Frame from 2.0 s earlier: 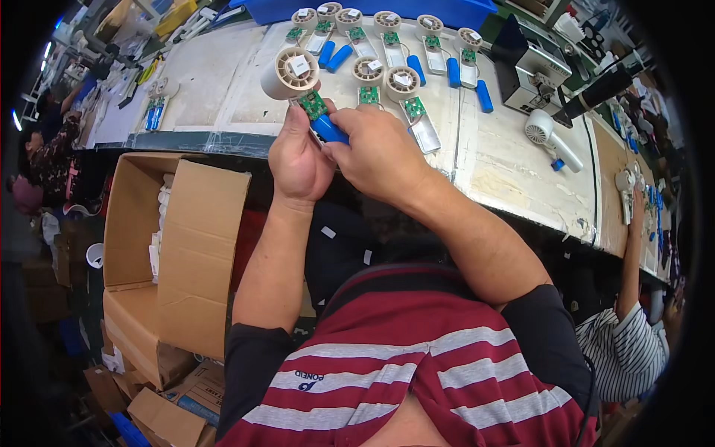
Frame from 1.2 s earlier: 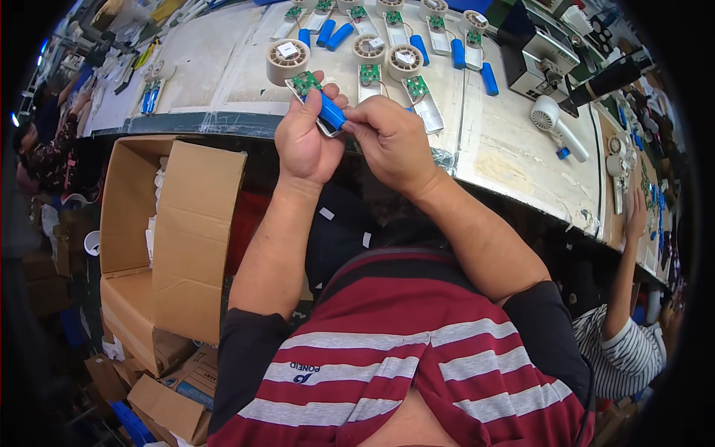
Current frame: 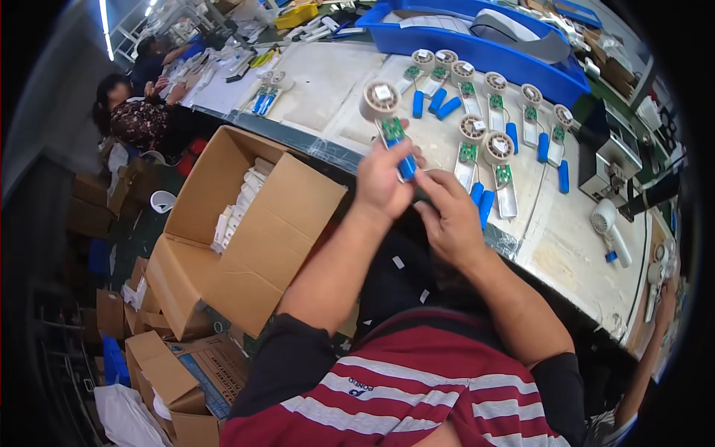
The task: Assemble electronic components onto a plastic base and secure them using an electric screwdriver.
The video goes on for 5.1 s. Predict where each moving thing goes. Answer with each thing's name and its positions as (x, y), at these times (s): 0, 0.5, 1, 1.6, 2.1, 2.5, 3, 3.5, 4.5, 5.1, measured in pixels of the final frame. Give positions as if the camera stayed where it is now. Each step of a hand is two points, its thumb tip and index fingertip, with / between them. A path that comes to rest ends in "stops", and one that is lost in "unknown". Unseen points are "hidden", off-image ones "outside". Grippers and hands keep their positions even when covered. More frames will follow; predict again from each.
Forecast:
white handheld fan assembly with blue battery: (391, 130) (293, 90) stops
white handheld fan assembly with blue battery: (412, 74) (412, 74) (412, 74) (397, 82) (420, 141) (440, 160) (434, 154) (433, 149) (410, 144) (364, 140)
left hand: (408, 144)/(407, 124) (315, 82)/(313, 75) (387, 86)/(377, 76) (392, 109)/(388, 98) (435, 175)/(425, 147) (448, 183)/(450, 159) (428, 143)/(445, 141) (424, 142)/(444, 139) (392, 127)/(423, 127) (343, 127)/(376, 117)
right hand: (427, 202)/(421, 187) (453, 222)/(449, 207) (448, 208)/(447, 201) (454, 211)/(453, 203) (434, 164)/(431, 163) (456, 170)/(454, 169) (438, 182)/(434, 178) (438, 185)/(436, 176) (434, 241)/(430, 235) (417, 180)/(413, 169)

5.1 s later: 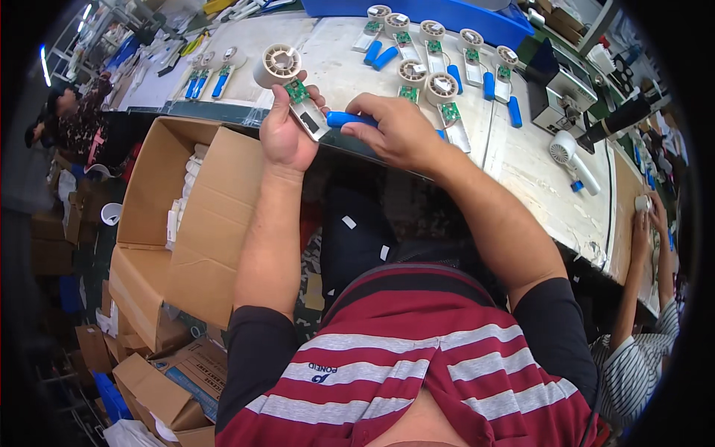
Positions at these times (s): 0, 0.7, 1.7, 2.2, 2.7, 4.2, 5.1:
white handheld fan assembly with blue battery: (296, 92) (327, 92) (342, 103) (350, 97) (318, 71) (213, 72) (213, 72)
white handheld fan assembly with blue battery: (409, 95) (409, 95) (409, 95) (409, 95) (409, 95) (405, 94) (389, 96)
left hand: (275, 88)/(308, 74) (294, 82)/(331, 69) (345, 107)/(350, 90) (359, 104)/(358, 89) (316, 81)/(316, 72) (383, 91)/(390, 116) (378, 91)/(397, 93)
right hand: (359, 130)/(353, 120) (354, 146)/(347, 122) (374, 152)/(370, 146) (375, 148)/(372, 138) (383, 164)/(374, 147) (396, 135)/(396, 137) (402, 152)/(395, 147)

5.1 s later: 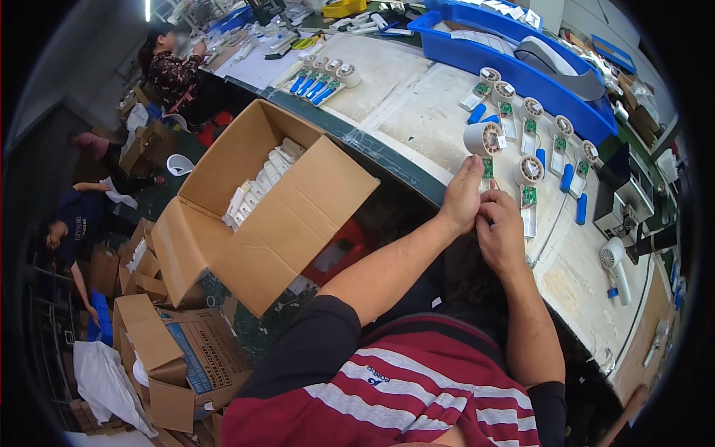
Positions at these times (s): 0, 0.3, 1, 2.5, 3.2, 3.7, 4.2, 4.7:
white handheld fan assembly with blue battery: (486, 167) (486, 171) (485, 171) (483, 163) (480, 163) (486, 162) (474, 141) (365, 42)
left hand: (476, 157)/(492, 163) (476, 161)/(492, 167) (464, 155)/(489, 159) (462, 144)/(491, 154) (477, 175)/(487, 153) (488, 178)/(494, 158) (472, 154)/(476, 136) (376, 52)/(366, 53)
right hand: (479, 219)/(474, 213) (480, 221)/(476, 214) (485, 198)/(485, 195) (473, 214)/(486, 198) (486, 219)/(488, 210) (493, 220)/(493, 212) (482, 230)/(483, 206) (453, 233)/(452, 217)

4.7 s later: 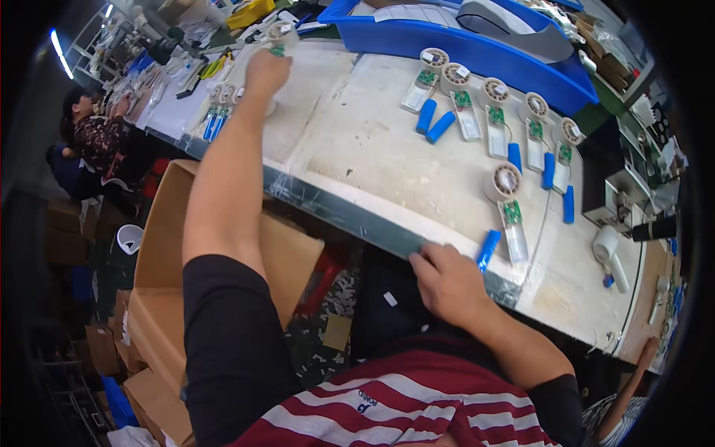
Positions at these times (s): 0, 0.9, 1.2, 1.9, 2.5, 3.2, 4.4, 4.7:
white handheld fan assembly with blue battery: (277, 51) (255, 63) stops
white handheld fan assembly with blue battery: (426, 79) (426, 79) (427, 84) (423, 196) (426, 187) (418, 187) (422, 190) (419, 195)
left hand: (292, 60)/(281, 63) (430, 79)/(405, 79) (424, 88)/(416, 89) (422, 161)/(429, 160) (412, 197)/(412, 177) (420, 180)/(413, 162) (409, 148)/(428, 152) (399, 155)/(429, 156)
right hand: (424, 273)/(419, 256) (420, 279)/(416, 260) (425, 281)/(420, 265) (426, 223)/(421, 208) (417, 237)/(414, 222) (419, 225)/(414, 214) (427, 216)/(431, 208) (443, 247)/(445, 241)

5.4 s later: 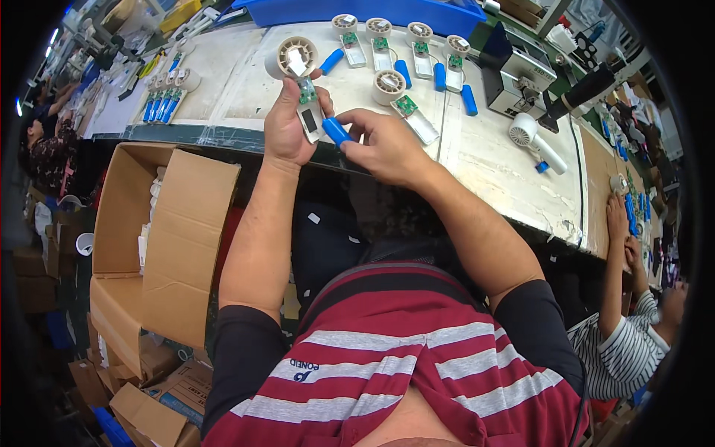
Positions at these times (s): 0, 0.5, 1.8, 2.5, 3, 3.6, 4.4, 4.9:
white handheld fan assembly with blue battery: (305, 91) (319, 92) (331, 100) (343, 102) (349, 107) (338, 96) (224, 49) (201, 46)
left hand: (282, 77)/(319, 71) (289, 79)/(328, 70) (335, 94)/(342, 92) (345, 99)/(351, 99) (352, 103)/(357, 105) (344, 94)/(346, 95) (235, 53)/(226, 60) (205, 57)/(199, 59)
right hand: (350, 145)/(345, 132) (337, 137)/(336, 123) (365, 139)/(362, 134) (371, 140)/(370, 135) (379, 139)/(375, 135) (371, 134)/(364, 130) (459, 176)/(457, 159) (445, 192)/(445, 171)

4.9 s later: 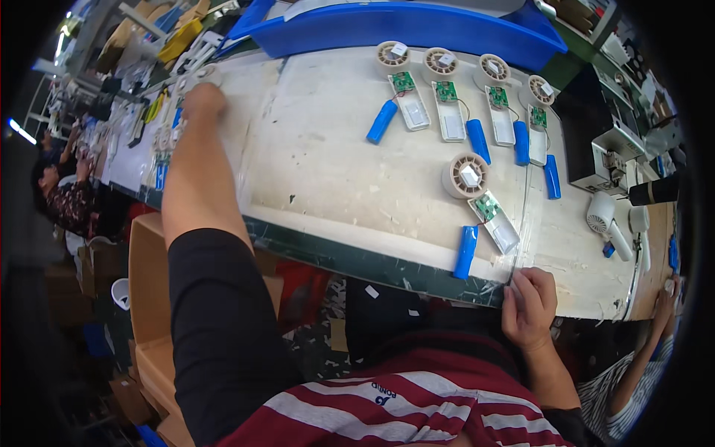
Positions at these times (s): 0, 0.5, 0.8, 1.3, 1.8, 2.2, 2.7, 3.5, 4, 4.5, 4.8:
white handheld fan assembly with blue battery: (201, 89) (187, 100) stops
white handheld fan assembly with blue battery: (402, 83) (402, 83) (407, 85) (362, 160) (381, 196) (384, 197) (384, 194) (381, 198) (379, 199) (376, 202) (381, 200)
left hand: (210, 98)/(204, 99) (285, 62)/(270, 72) (410, 85)/(388, 98) (361, 127)/(371, 131) (357, 158)/(381, 148) (372, 164)/(384, 154) stops
right hand: (509, 291)/(513, 273) (502, 291)/(509, 273) (502, 286)/(509, 270) (491, 280)/(495, 268) (409, 215)/(402, 209) (408, 217)/(404, 212) (413, 187)/(411, 186) (412, 195)/(416, 190) (411, 196)/(418, 196) (412, 199)/(419, 200) (410, 189)/(414, 188)

